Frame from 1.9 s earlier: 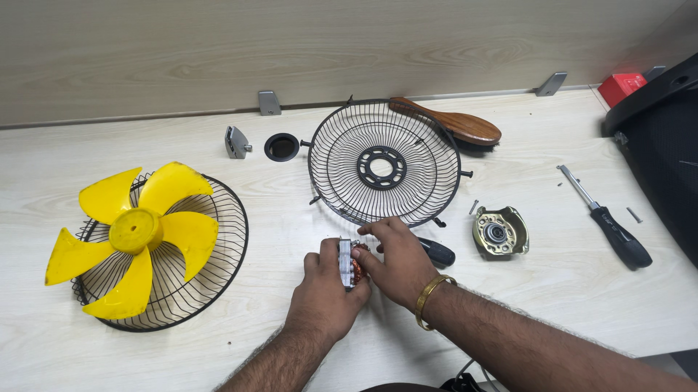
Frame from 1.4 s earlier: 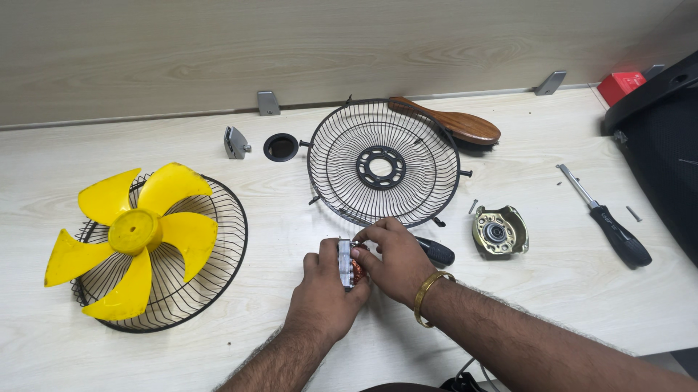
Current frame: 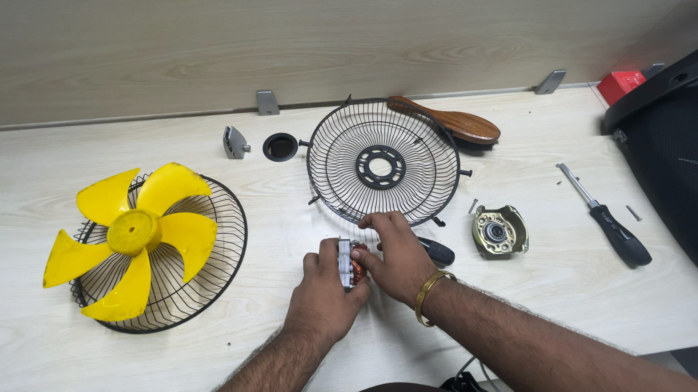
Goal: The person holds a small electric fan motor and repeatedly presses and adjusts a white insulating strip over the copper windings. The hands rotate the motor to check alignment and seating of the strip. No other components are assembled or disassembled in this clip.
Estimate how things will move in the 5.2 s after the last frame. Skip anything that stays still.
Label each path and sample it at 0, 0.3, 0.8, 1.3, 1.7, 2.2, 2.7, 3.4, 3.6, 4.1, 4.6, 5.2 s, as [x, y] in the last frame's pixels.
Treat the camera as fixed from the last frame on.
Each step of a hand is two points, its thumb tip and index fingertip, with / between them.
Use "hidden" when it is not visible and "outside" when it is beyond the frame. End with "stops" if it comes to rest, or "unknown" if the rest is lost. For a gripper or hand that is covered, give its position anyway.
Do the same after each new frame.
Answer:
left hand: [363, 283]/[331, 245] [363, 283]/[331, 245] [361, 282]/[331, 248] [365, 285]/[332, 245] [365, 286]/[333, 244] [364, 286]/[329, 240] [366, 284]/[332, 241] [365, 287]/[335, 244] [364, 287]/[332, 242] [361, 275]/[332, 237] [354, 270]/[332, 240] [353, 270]/[332, 245]
right hand: [355, 254]/[361, 227] [354, 254]/[361, 225] [351, 256]/[355, 243] [358, 244]/[360, 246] [359, 240]/[362, 245] [355, 246]/[361, 246] [355, 239]/[362, 245] [358, 241]/[361, 247] [359, 246]/[362, 247] stops

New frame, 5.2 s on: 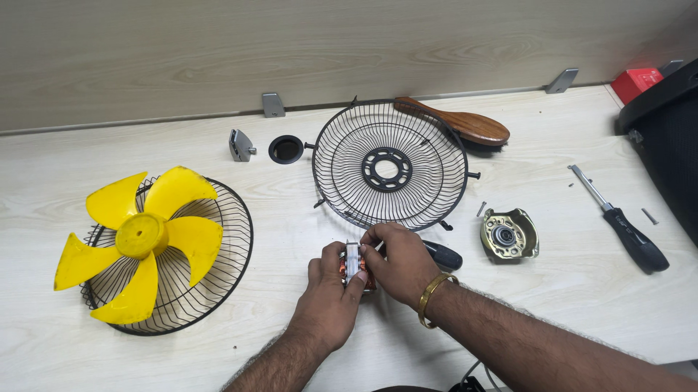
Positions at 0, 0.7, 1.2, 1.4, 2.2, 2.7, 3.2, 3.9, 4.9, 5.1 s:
small fan motor with copper windings: [353, 267] [354, 269] [357, 267] [355, 269] [356, 264] [362, 273] [370, 273] stops
left hand: [359, 272]/[338, 246] [356, 273]/[338, 247] [362, 274]/[345, 248] [362, 272]/[345, 248] [360, 270]/[339, 245] [375, 279]/[335, 253] [368, 259]/[362, 244] [368, 251]/[362, 250] [369, 250]/[362, 236] [368, 250]/[359, 247]

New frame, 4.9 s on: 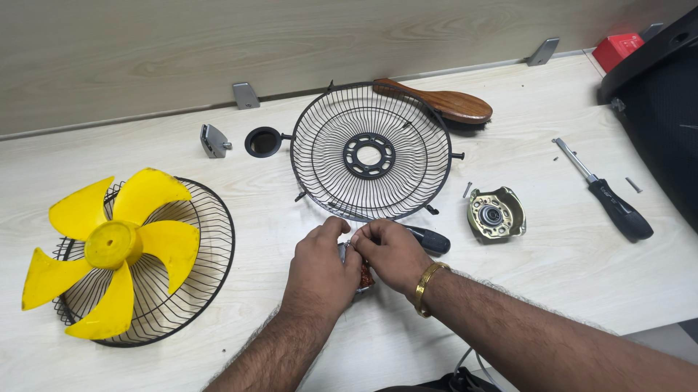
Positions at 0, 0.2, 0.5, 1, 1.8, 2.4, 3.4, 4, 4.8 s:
left hand: [351, 247]/[344, 232] [351, 247]/[342, 244] [350, 246]/[343, 247] [352, 245]/[342, 242] [353, 254]/[344, 241] [347, 248]/[336, 238] [352, 256]/[342, 244] stops

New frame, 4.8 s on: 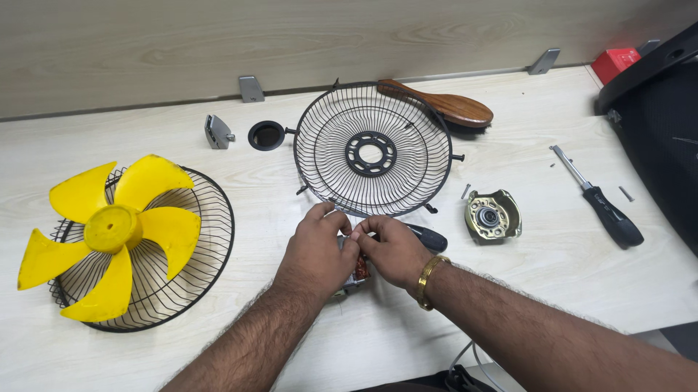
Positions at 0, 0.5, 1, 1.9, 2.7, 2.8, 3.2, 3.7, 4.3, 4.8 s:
left hand: [352, 240]/[342, 234] [351, 238]/[341, 233] [341, 231]/[338, 219] [343, 247]/[342, 236] stops
right hand: [356, 233]/[354, 243] [358, 231]/[355, 242] [359, 228]/[362, 234] [360, 231]/[361, 230] [355, 228]/[356, 234] [355, 227]/[356, 236] [366, 216]/[356, 226] [364, 226]/[360, 236] [358, 234]/[359, 237] [361, 231]/[355, 236]

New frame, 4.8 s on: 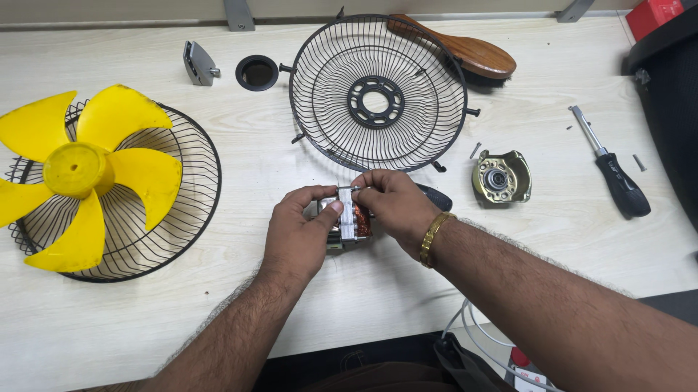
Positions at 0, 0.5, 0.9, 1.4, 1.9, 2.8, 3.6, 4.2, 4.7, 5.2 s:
small fan motor with copper windings: [346, 219] [345, 217] [345, 219] [343, 218] [339, 217] [334, 216] stops
left hand: [336, 204]/[337, 195] [334, 203]/[340, 198] [335, 204]/[339, 197] [332, 205]/[335, 199] [329, 201]/[330, 199] [334, 209]/[327, 192] stops
right hand: [356, 191]/[349, 196] [384, 186]/[379, 189] [389, 197]/[393, 189] [357, 194]/[357, 190] [350, 190]/[352, 187] [348, 181]/[352, 190] [343, 182]/[346, 190] [346, 190]/[348, 195] stops

